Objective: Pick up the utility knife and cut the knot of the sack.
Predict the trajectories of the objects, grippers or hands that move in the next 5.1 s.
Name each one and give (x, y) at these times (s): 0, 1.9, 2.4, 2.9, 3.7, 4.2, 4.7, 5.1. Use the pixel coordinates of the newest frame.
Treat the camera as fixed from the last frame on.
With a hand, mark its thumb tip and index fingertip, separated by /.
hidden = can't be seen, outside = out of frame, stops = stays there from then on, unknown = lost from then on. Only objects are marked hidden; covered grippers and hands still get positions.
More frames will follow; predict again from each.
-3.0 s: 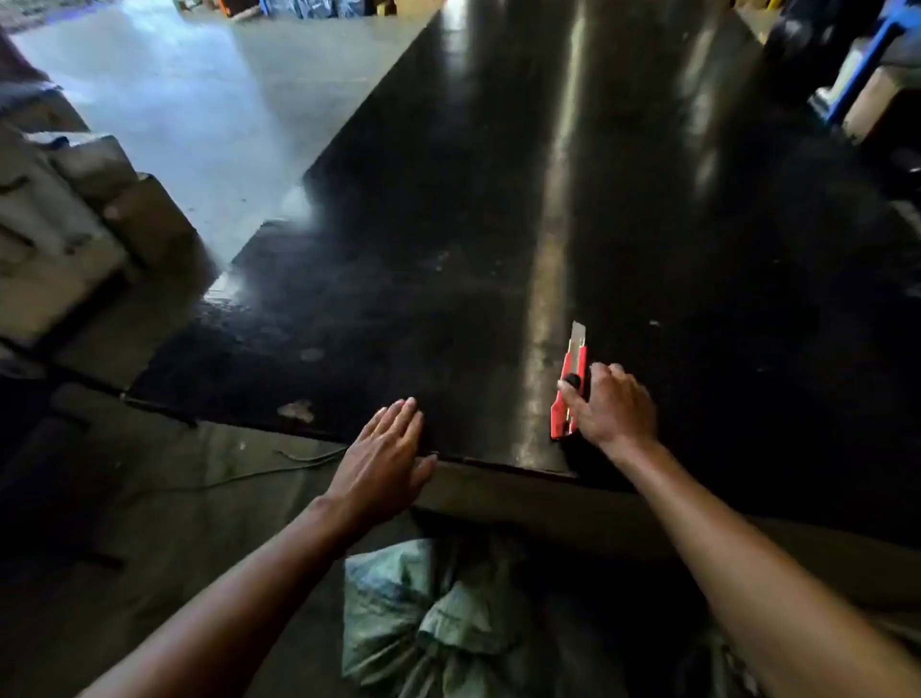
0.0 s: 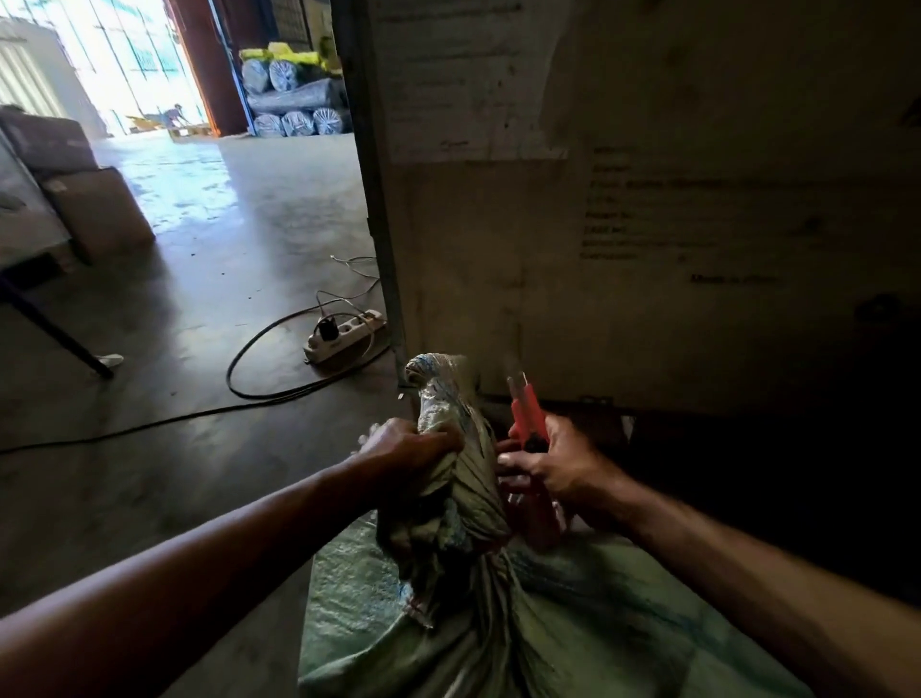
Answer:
red utility knife: (530, 429) (519, 491) stops
green woven sack: (482, 583) (501, 622) stops
left hand: (473, 430)/(442, 459) (424, 441)/(417, 454) (426, 437)/(414, 441) (424, 442)/(416, 453) (417, 437)/(414, 448) (422, 433)/(411, 439) (421, 436)/(416, 444) (419, 434)/(419, 446)
right hand: (500, 458)/(506, 439) (521, 512)/(532, 480) unknown

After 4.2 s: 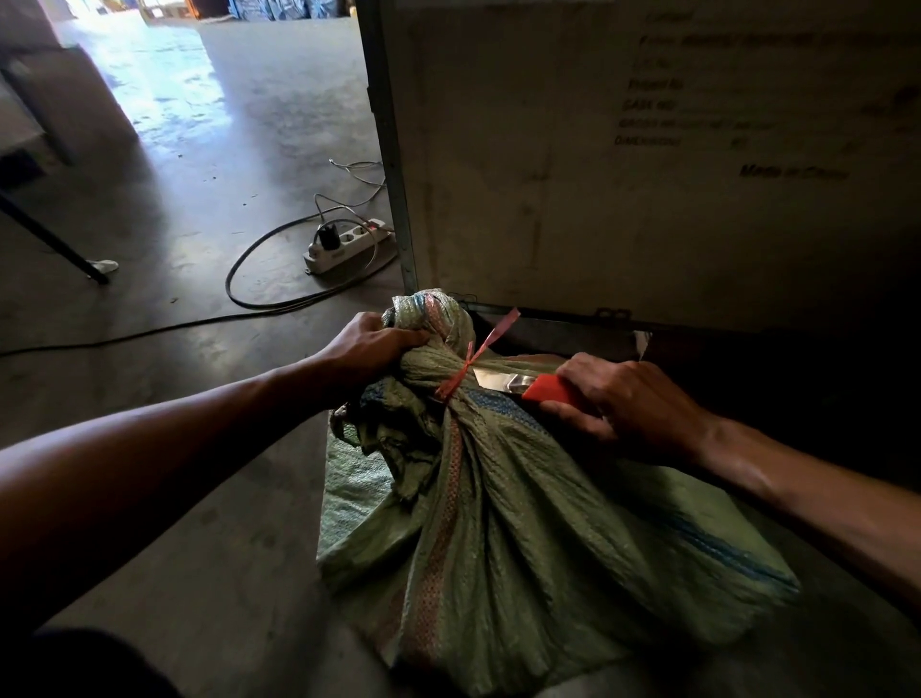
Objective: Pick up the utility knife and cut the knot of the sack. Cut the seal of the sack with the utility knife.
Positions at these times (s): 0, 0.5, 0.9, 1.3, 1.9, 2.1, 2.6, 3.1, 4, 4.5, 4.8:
red utility knife: (534, 389) (536, 389) (536, 391) (537, 384) (538, 385) (535, 386) (527, 379) (523, 322) (560, 262) (540, 259) (530, 266)
green woven sack: (511, 512) (511, 514) (511, 513) (510, 510) (507, 501) (507, 503) (510, 504) (513, 504) (509, 428) stops
left hand: (432, 333)/(419, 341) (430, 336)/(424, 345) (427, 335)/(427, 347) (427, 334)/(425, 345) (422, 331)/(422, 344) (423, 331)/(424, 339) (425, 332)/(429, 341) (430, 347)/(427, 363) (448, 218)/(457, 229) (435, 228)/(435, 234) (434, 228)/(435, 234)

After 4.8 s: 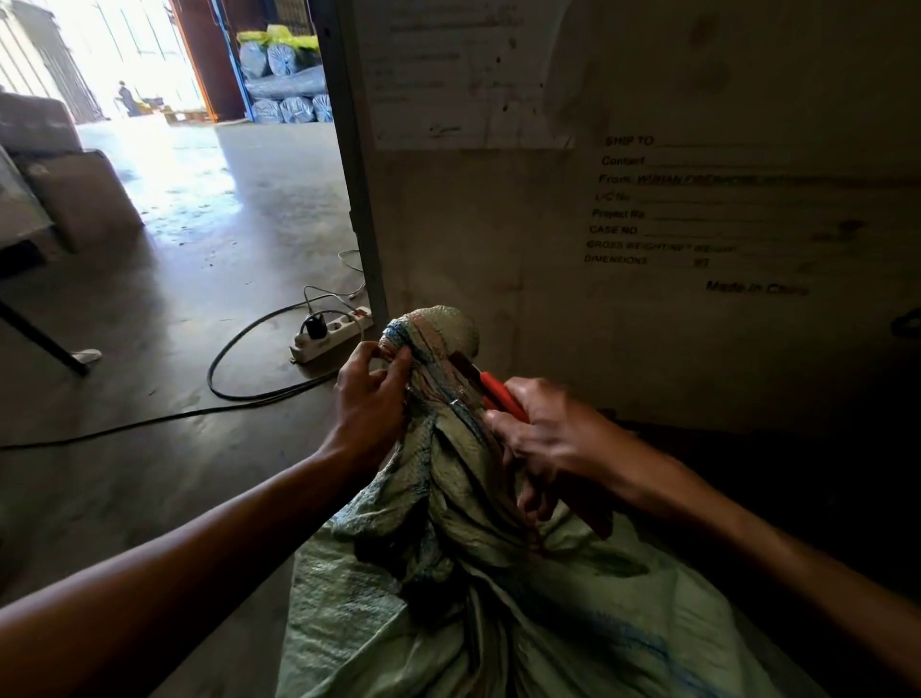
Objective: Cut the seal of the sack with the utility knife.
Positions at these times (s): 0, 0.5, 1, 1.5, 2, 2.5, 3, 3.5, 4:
red utility knife: (502, 396) (482, 417) (467, 394) (449, 344) (452, 319) (514, 323) (433, 386) (431, 408) (470, 340)
green woven sack: (482, 568) (473, 565) (454, 559) (423, 549) (420, 550) (448, 559) (443, 576) (439, 572) (440, 560)
left hand: (407, 351)/(409, 354) (396, 335)/(399, 346) (356, 342)/(362, 348) (383, 378)/(379, 361) (401, 358)/(398, 347) (387, 357)/(369, 338) (382, 354)/(343, 343) (366, 348)/(330, 341) (357, 335)/(339, 331)
right hand: (481, 405)/(473, 405) (475, 435)/(484, 450) (446, 407)/(455, 418) (411, 370)/(431, 350) (400, 325)/(450, 330) (469, 342)/(505, 321) (417, 405)/(425, 413) (415, 431)/(433, 433) (441, 365)/(453, 367)

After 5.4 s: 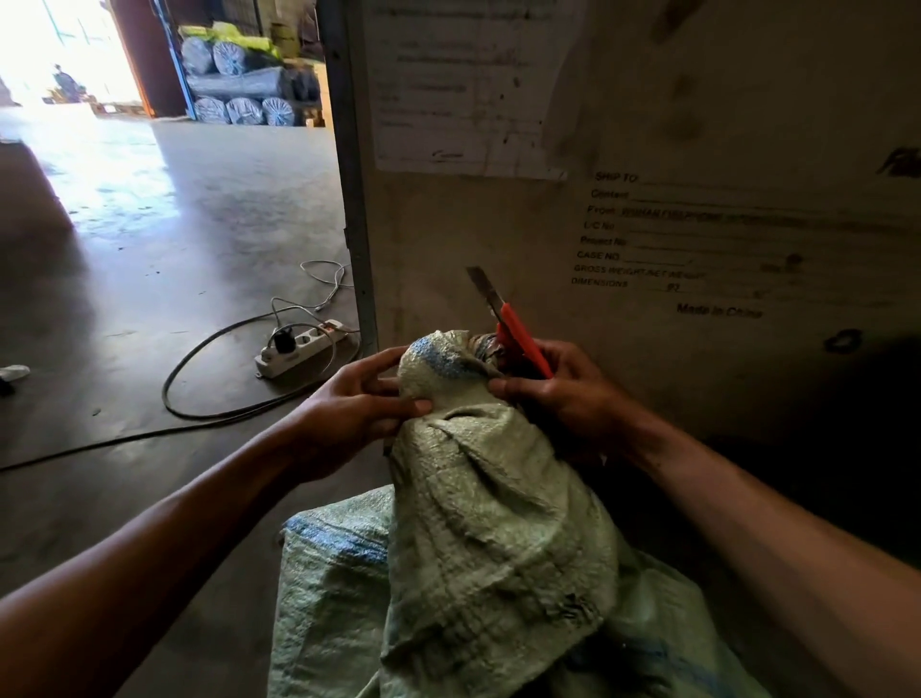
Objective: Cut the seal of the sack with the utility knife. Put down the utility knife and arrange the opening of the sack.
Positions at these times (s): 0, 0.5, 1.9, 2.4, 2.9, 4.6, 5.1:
red utility knife: (524, 341) (557, 325) (689, 379) (735, 522) (779, 661) stops
green woven sack: (489, 568) (479, 558) (514, 594) (596, 598) (577, 600) (509, 557) (503, 560)
left hand: (428, 412)/(437, 351) (442, 356)/(417, 337) (504, 356)/(468, 361) (636, 411)/(600, 394) (579, 390)/(546, 377) (484, 428)/(506, 362) (445, 446)/(471, 388)
right hand: (490, 388)/(487, 363) (512, 344)/(528, 353) (672, 398)/(668, 426) unknown

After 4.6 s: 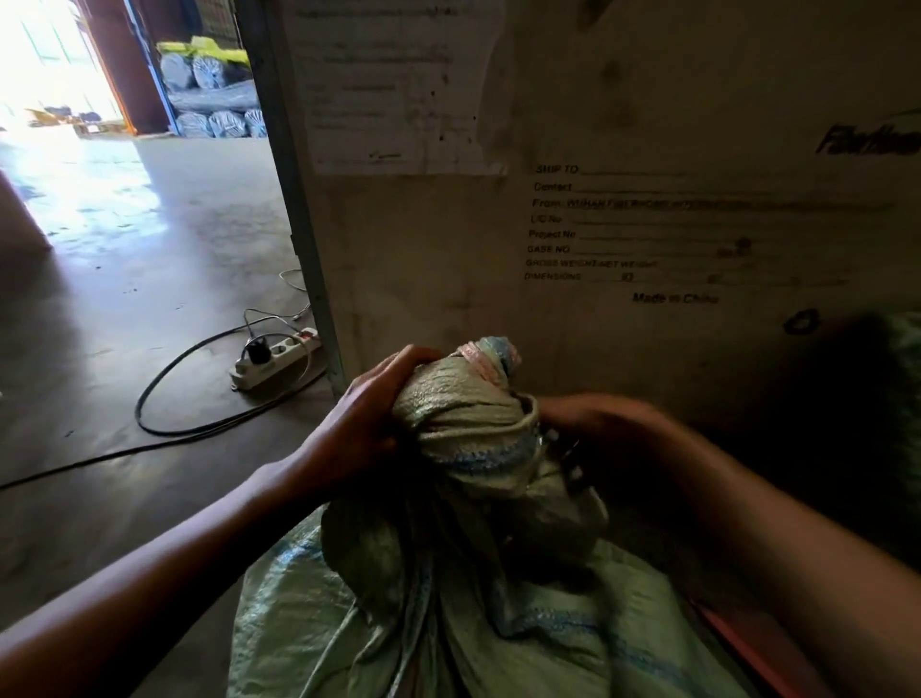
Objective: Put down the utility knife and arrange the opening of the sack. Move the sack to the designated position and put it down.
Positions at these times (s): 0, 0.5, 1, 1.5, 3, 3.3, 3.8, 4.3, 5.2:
green woven sack: (453, 561) (452, 565) (456, 527) (461, 528) (458, 548) (460, 536) (470, 463) hidden hidden
left hand: (429, 431)/(446, 363) (392, 451)/(419, 391) (452, 419)/(455, 377) (390, 385)/(394, 385) (440, 340)/(429, 341) (485, 405)/(465, 363) (484, 317)/(491, 265) unknown
right hand: (498, 401)/(514, 447) (572, 343)/(572, 317) (575, 250)/(561, 263) (709, 289)/(701, 281) (489, 334)/(502, 325) (528, 307)/(540, 253) (540, 212)/(528, 164) outside unknown

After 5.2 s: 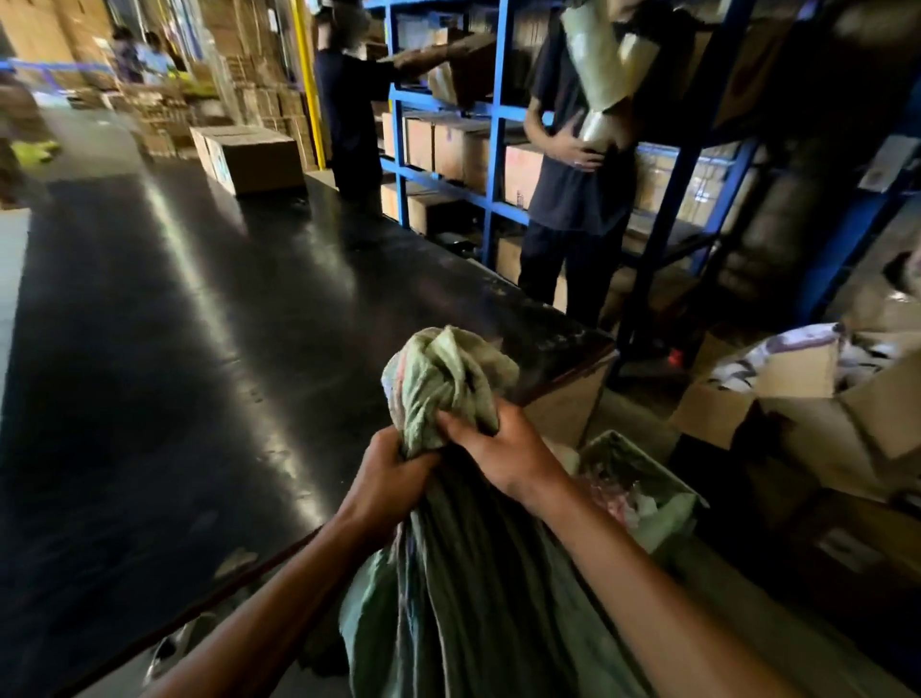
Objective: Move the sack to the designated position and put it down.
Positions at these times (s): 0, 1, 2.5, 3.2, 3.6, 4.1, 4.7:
green woven sack: (468, 554) (456, 466) (403, 446) (522, 384) (593, 392) (843, 489) outside
left hand: (444, 449)/(454, 448) (441, 388)/(428, 372) (417, 388)/(416, 383) (520, 305)/(524, 298) (607, 300)/(597, 290) (907, 372)/(882, 367) outside
right hand: (437, 415)/(438, 394) (440, 355)/(435, 350) (435, 423)/(433, 409) (577, 387)/(583, 370) (693, 448)/(691, 427) outside unknown

